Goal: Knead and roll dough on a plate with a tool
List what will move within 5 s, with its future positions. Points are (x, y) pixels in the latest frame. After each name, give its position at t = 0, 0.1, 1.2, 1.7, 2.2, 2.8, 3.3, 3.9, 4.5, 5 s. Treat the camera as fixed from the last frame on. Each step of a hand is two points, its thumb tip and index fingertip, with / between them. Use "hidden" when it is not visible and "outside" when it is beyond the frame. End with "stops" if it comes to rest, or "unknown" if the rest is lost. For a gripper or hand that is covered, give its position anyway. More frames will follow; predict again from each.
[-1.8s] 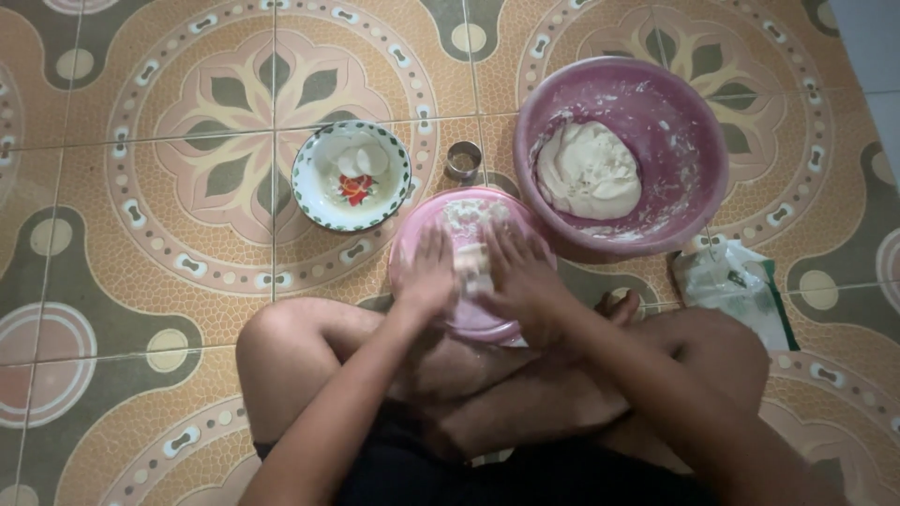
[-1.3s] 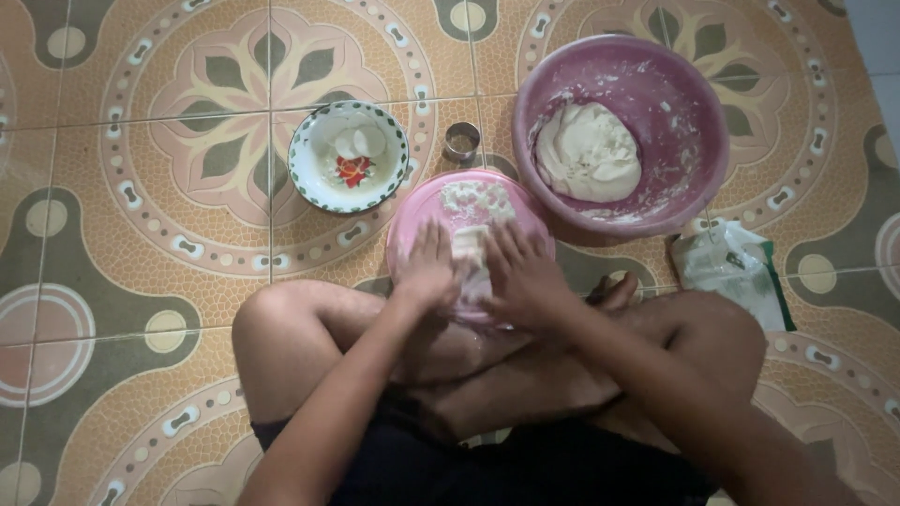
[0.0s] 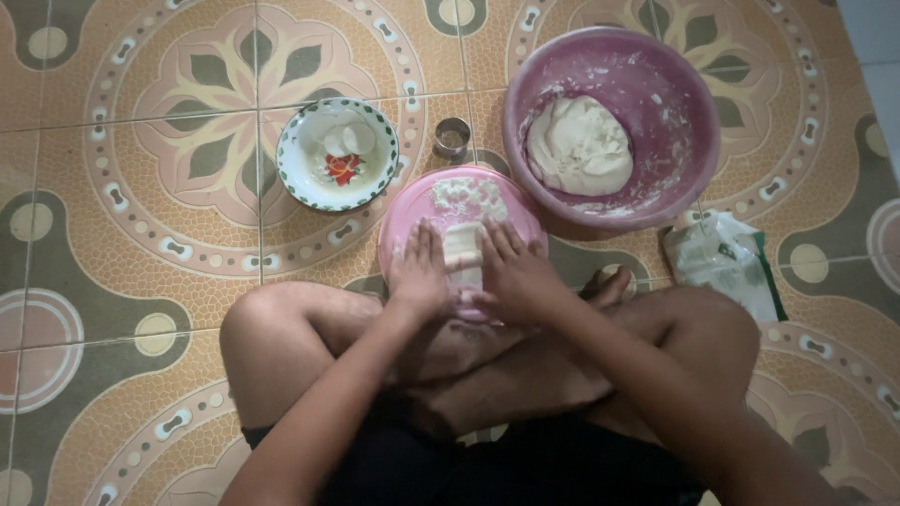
small flattened piece of dough: (463, 256) (462, 256) (466, 257) (467, 261) (468, 273) (471, 269) (469, 264) stops
left hand: (462, 293)/(438, 236) (458, 287)/(436, 233) (468, 264)/(434, 217) (459, 243)/(430, 203) (460, 215)/(425, 180) (470, 247)/(440, 205) (467, 248)/(437, 206) (462, 263)/(440, 220) (463, 260)/(441, 221) (464, 251)/(432, 211)
right hand: (467, 311)/(480, 239) (464, 306)/(478, 233) (459, 294)/(484, 226) (469, 263)/(482, 216) (465, 234)/(485, 188) (477, 280)/(488, 231) (476, 284)/(480, 236) (461, 324)/(474, 257) (462, 318)/(473, 250) (453, 305)/(470, 238)

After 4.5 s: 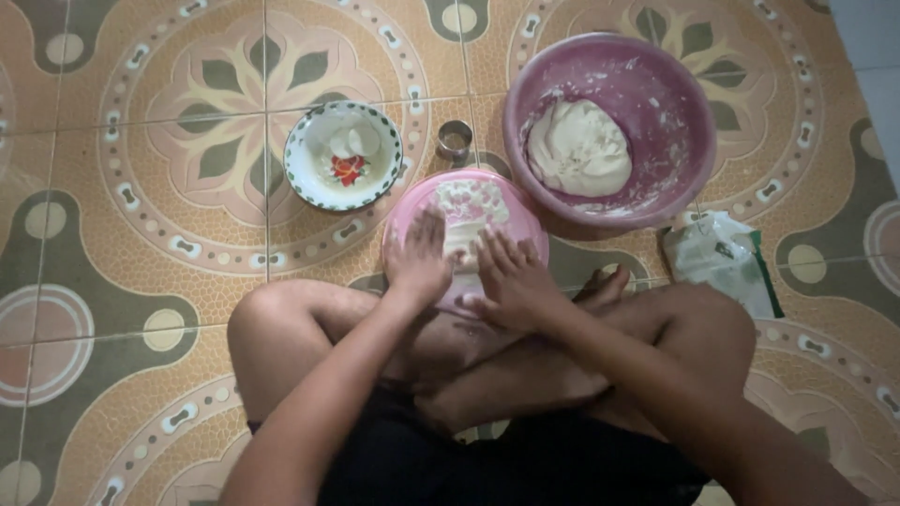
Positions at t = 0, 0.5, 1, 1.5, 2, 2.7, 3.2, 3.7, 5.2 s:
small wooden rolling pin: (465, 263) (464, 262) (455, 241) (468, 282) (462, 260) (411, 224) (412, 224) (419, 229) (412, 226)
small flattened piece of dough: (464, 253) (463, 255) (467, 266) (469, 254) (466, 258) (467, 266) (467, 266) (466, 268) (468, 276)
left hand: (463, 252)/(442, 215) (464, 243)/(433, 204) (449, 191)/(422, 157) (470, 299)/(455, 249) (447, 278)/(446, 278) (417, 254)/(403, 246) (426, 252)/(405, 240) (428, 251)/(406, 232) (449, 257)/(463, 242)
right hand: (462, 306)/(474, 242) (454, 294)/(470, 230) (453, 226)/(462, 178) (469, 321)/(485, 263) (471, 289)/(485, 232) (478, 263)/(493, 243) (478, 259)/(473, 232) (472, 254)/(477, 237) (473, 256)/(466, 245)

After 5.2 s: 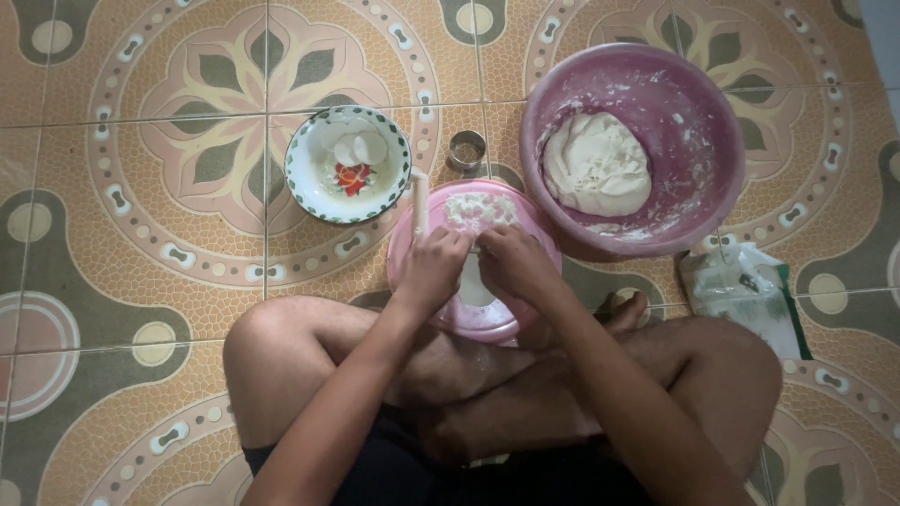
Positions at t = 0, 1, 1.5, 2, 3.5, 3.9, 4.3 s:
left hand: (456, 258)/(471, 243) (459, 260)/(469, 254) (462, 263)/(469, 255) (461, 258)/(463, 259) (460, 260)/(464, 258) (456, 264)/(458, 262) (454, 262)/(454, 264)

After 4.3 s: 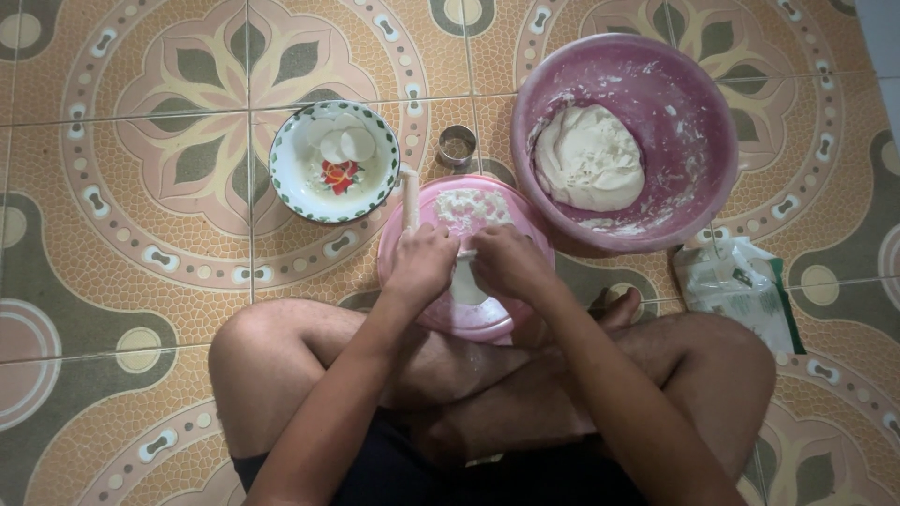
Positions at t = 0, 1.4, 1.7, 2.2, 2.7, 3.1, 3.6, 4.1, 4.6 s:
right hand: (477, 260)/(468, 250) (483, 269)/(475, 260) (485, 271)/(476, 261) (481, 267)/(480, 256) (502, 269)/(494, 270) (508, 273)/(496, 271) (485, 270)/(471, 255) stops

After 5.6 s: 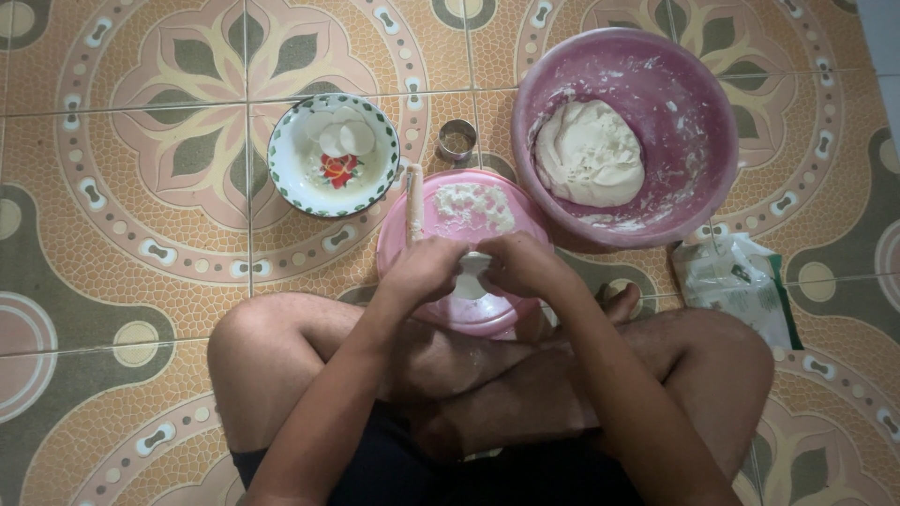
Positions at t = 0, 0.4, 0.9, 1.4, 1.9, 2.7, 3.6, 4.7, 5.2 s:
small flattened piece of dough: (472, 274) (473, 274) (473, 272) (473, 273) (473, 271) (474, 270) (475, 269) (463, 245) (427, 218)
left hand: (460, 270)/(465, 264) (460, 268)/(465, 258) (462, 269)/(466, 261) (465, 273)/(467, 261) (464, 272)/(468, 259) (463, 277)/(467, 260) (463, 275)/(469, 256) (405, 192)/(427, 181) (359, 180)/(421, 179)
right hand: (487, 273)/(474, 258) (489, 275)/(474, 256) (488, 275)/(474, 258) (487, 274)/(473, 257) (488, 274)/(472, 255) (491, 276)/(472, 254) (490, 278)/(475, 256) (494, 262)/(490, 235) (484, 225)/(488, 212)

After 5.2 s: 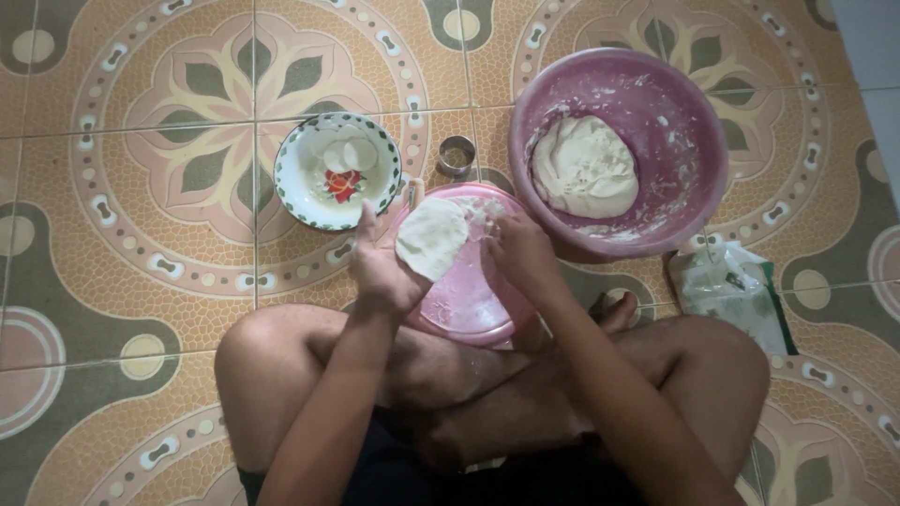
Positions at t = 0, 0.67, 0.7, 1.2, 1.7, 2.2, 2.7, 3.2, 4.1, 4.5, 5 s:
small flattened piece of dough: (432, 238) (435, 245) (434, 246) (464, 253) (476, 255) (477, 261) (457, 246) (425, 236) (468, 252) (472, 257) (473, 247)
left hand: (367, 202)/(426, 200) (364, 207)/(427, 201) (365, 208)/(428, 201) (409, 215)/(470, 209) (412, 216)/(481, 215) (383, 204)/(469, 197) (385, 197)/(461, 192) (344, 210)/(414, 191) (393, 204)/(462, 192) (397, 204)/(490, 206) (391, 212)/(473, 209)
right hand: (487, 242)/(490, 229) (475, 240)/(481, 235) (476, 241)/(483, 235) (484, 234)/(494, 244) (503, 231)/(504, 216) (478, 298)/(485, 235) (446, 329)/(439, 262) (491, 245)/(500, 245) (483, 249)/(487, 253) (465, 253)/(472, 253) (488, 268)/(495, 280)

